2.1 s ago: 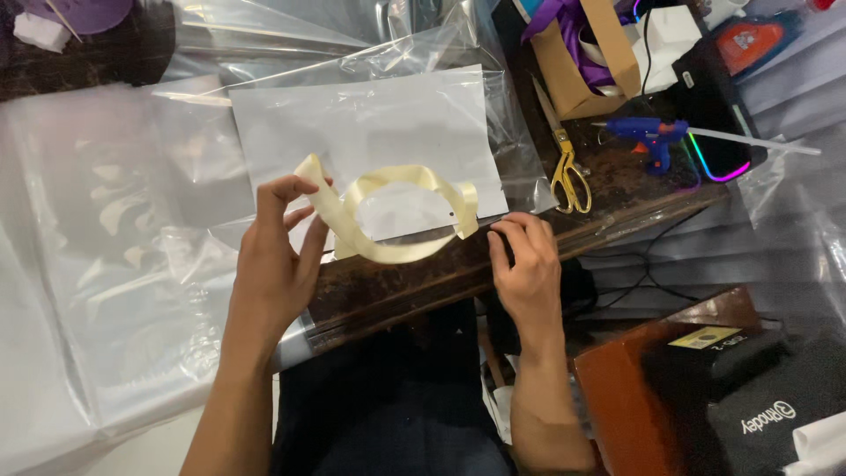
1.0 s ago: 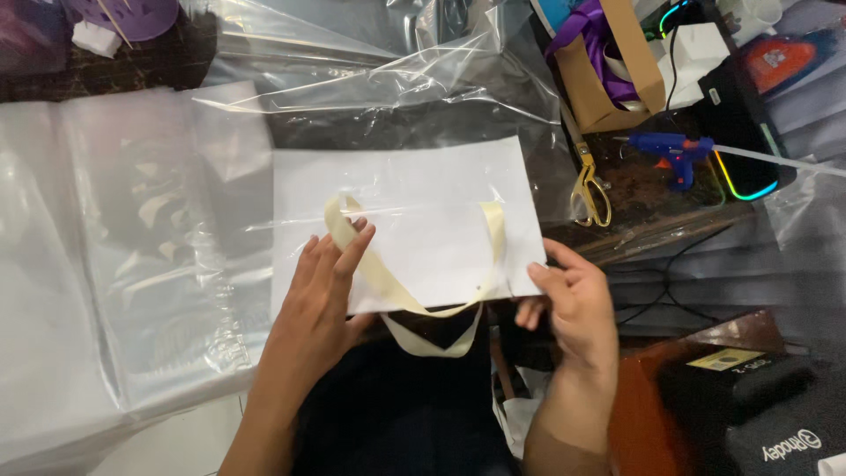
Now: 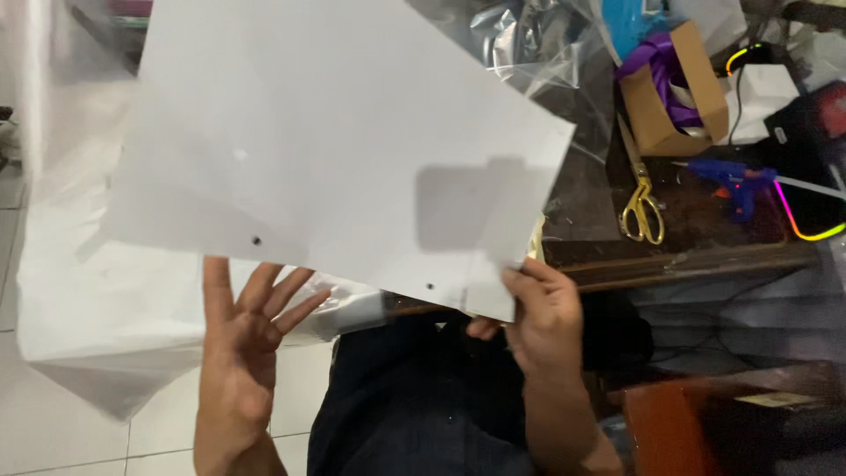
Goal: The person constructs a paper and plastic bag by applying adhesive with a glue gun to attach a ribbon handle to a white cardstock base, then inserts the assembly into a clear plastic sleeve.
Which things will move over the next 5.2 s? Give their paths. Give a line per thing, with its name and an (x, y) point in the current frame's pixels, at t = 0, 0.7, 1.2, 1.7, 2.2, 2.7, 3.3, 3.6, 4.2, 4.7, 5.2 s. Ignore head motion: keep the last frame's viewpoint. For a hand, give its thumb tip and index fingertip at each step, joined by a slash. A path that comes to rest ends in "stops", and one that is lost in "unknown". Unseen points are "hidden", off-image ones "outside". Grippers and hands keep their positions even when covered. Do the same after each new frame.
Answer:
white cardstock sheet: (330, 145) (220, 192) (221, 205) stops
clear plastic bag with cream ribbon handles: (465, 108) (458, 116) (482, 124) (506, 129) (509, 117) (500, 119) (498, 130) (505, 135) (572, 120) (501, 160) (467, 162)
left hand: (260, 382)/(219, 252) (340, 261)/(302, 215) (450, 306)/(471, 251) (460, 299)/(466, 276) (471, 297)/(486, 292) (435, 236)/(477, 265) (446, 219)/(453, 220) (450, 223)/(455, 224) (527, 153)/(542, 190) (399, 276)/(422, 277) (398, 296)/(449, 284)
right hand: (503, 274)/(483, 271) (520, 233)/(545, 200) (521, 329)/(518, 286) (483, 348)/(478, 322) (550, 322)/(528, 316) (579, 351)/(578, 345) (567, 266)/(562, 265) (531, 269)/(531, 262) (540, 305)/(550, 239) (451, 333)/(450, 319) (471, 389)/(469, 388)

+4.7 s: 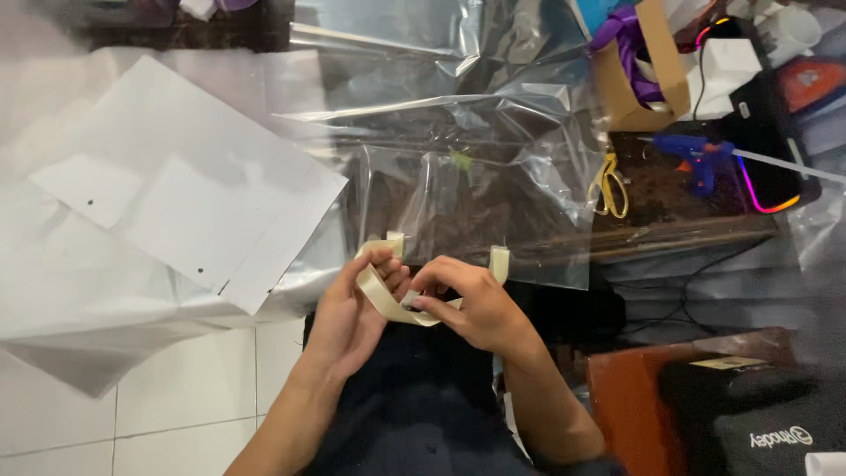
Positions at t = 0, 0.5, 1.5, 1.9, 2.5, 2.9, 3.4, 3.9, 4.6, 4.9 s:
clear plastic bag with cream ribbon handles: (449, 132) (427, 134) (407, 121) (429, 63) (426, 74) (424, 72) (249, 128) outside outside outside
left hand: (366, 251)/(389, 252) (360, 268)/(412, 257) (420, 262)/(456, 242) (434, 118)/(480, 75) (331, 177)/(345, 173) (396, 166)/(406, 158) (256, 269)/(244, 267) outside outside outside
right hand: (413, 303)/(412, 290) (430, 354)/(428, 353) (497, 322)/(480, 296) (559, 238)/(547, 223) (575, 197)/(571, 192) (506, 207)/(511, 202) (372, 230)/(366, 218) outside outside outside

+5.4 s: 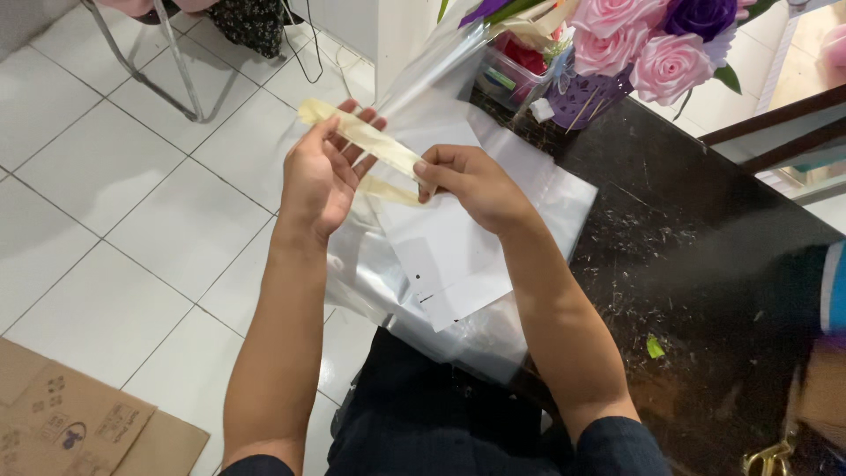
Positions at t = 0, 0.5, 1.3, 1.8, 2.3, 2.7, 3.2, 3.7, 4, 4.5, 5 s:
white cardstock sheet: (443, 238) (443, 238) (443, 238) (443, 238) (443, 238) (443, 238) (443, 238) (443, 238) (443, 238) (448, 228) (507, 231)
clear plastic bag with cream ribbon handles: (344, 198) (338, 188) (331, 193) (384, 115) (448, 57) (433, 98) (438, 87) (442, 100) (429, 87) (420, 78) (420, 78)
left hand: (337, 121)/(356, 107) (435, 191)/(423, 174) (386, 75)/(417, 69) outside unknown
right hand: (417, 167)/(414, 176) (431, 134)/(419, 116) (390, 130)/(386, 116) outside outside outside outside outside outside (500, 253)/(530, 221) (563, 275)/(564, 278)

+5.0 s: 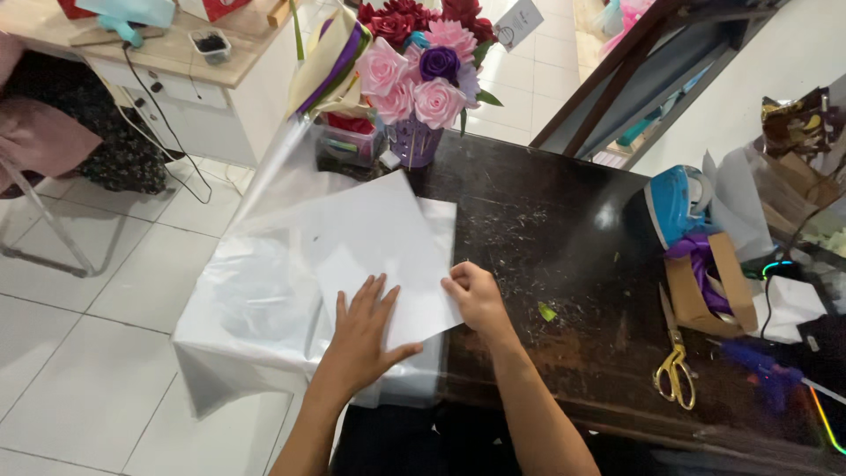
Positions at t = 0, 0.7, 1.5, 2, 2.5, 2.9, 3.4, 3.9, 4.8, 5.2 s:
white cardstock sheet: (381, 262) (498, 266) (593, 274) (588, 265) stops
plain clear plastic bag: hidden (336, 260) (336, 260) (339, 262) (335, 264) (334, 265) (334, 265) (336, 266) (427, 275) (432, 284)
left hand: (420, 349)/(397, 290) (405, 317)/(405, 291) (454, 344)/(446, 297) (426, 309)/(431, 304) (429, 310)/(432, 307) (412, 309)/(413, 313) (416, 310)/(415, 316) (427, 310)/(427, 313) (403, 317)/(411, 298) (463, 335)/(446, 299)
right hand: (444, 282)/(447, 284) (546, 307)/(548, 304) (645, 316)/(650, 312) (456, 318)/(457, 311) (428, 308)/(428, 306) (443, 299)/(438, 307) (435, 294)/(430, 300) (436, 286)/(430, 305) (555, 298)/(546, 304) (509, 298)/(504, 311)

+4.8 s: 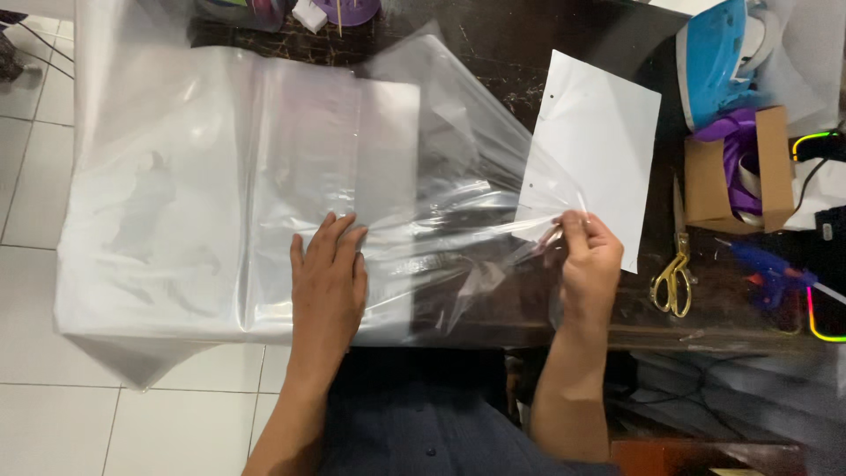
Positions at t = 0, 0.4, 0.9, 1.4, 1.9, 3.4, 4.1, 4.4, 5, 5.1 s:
plain clear plastic bag: (383, 198) (391, 209) (454, 216) (551, 166) (544, 183) (504, 132) (509, 86) (518, 87) (505, 83) (505, 83)
left hand: (357, 257)/(365, 232) (436, 273)/(412, 229) (432, 272)/(409, 226) (507, 285)/(497, 218) (476, 169)/(485, 176) (467, 105)/(450, 51) (488, 107)/(470, 60) (514, 233)/(524, 170) (493, 198)/(512, 173) (493, 205)/(513, 174)
right hand: (552, 217)/(539, 223) (493, 224)/(486, 239) (527, 243)/(531, 229) (619, 221)/(580, 198) (598, 249)/(602, 245) (609, 255)/(614, 240) (640, 195)/(642, 183) (663, 195)/(657, 167) (577, 216)/(626, 205) (581, 214)/(632, 206)

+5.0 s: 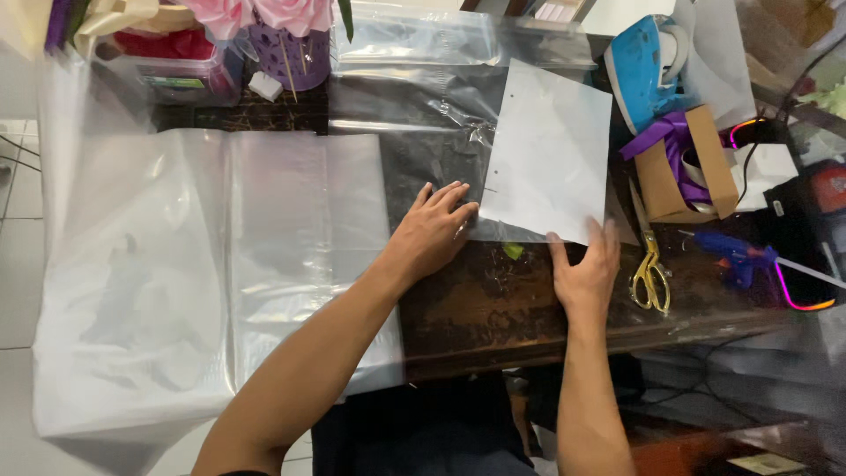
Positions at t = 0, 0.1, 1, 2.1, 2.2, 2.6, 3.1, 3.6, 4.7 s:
white cardstock sheet: (549, 152) (549, 152) (596, 203) (542, 401) (535, 397) (552, 378) (520, 341) (512, 301) (473, 245)
plain clear plastic bag: (456, 126) (456, 126) (456, 126) (467, 145) (464, 147) (465, 158) (467, 168) stops
left hand: (463, 235)/(476, 209) (465, 241)/(478, 209) (468, 223)/(479, 205) (477, 259)/(475, 259) (484, 255)/(480, 259) (488, 244)/(488, 247) (481, 266)/(489, 268) (470, 268)/(477, 269) (484, 267)/(492, 269)
right hand: (545, 239)/(588, 221) (548, 237)/(593, 221) (629, 273)/(652, 265) (645, 400)/(637, 402) (633, 391)/(625, 397) (654, 395)/(647, 397) (623, 338)/(624, 340) (603, 327)/(605, 303) (575, 265)/(568, 254)

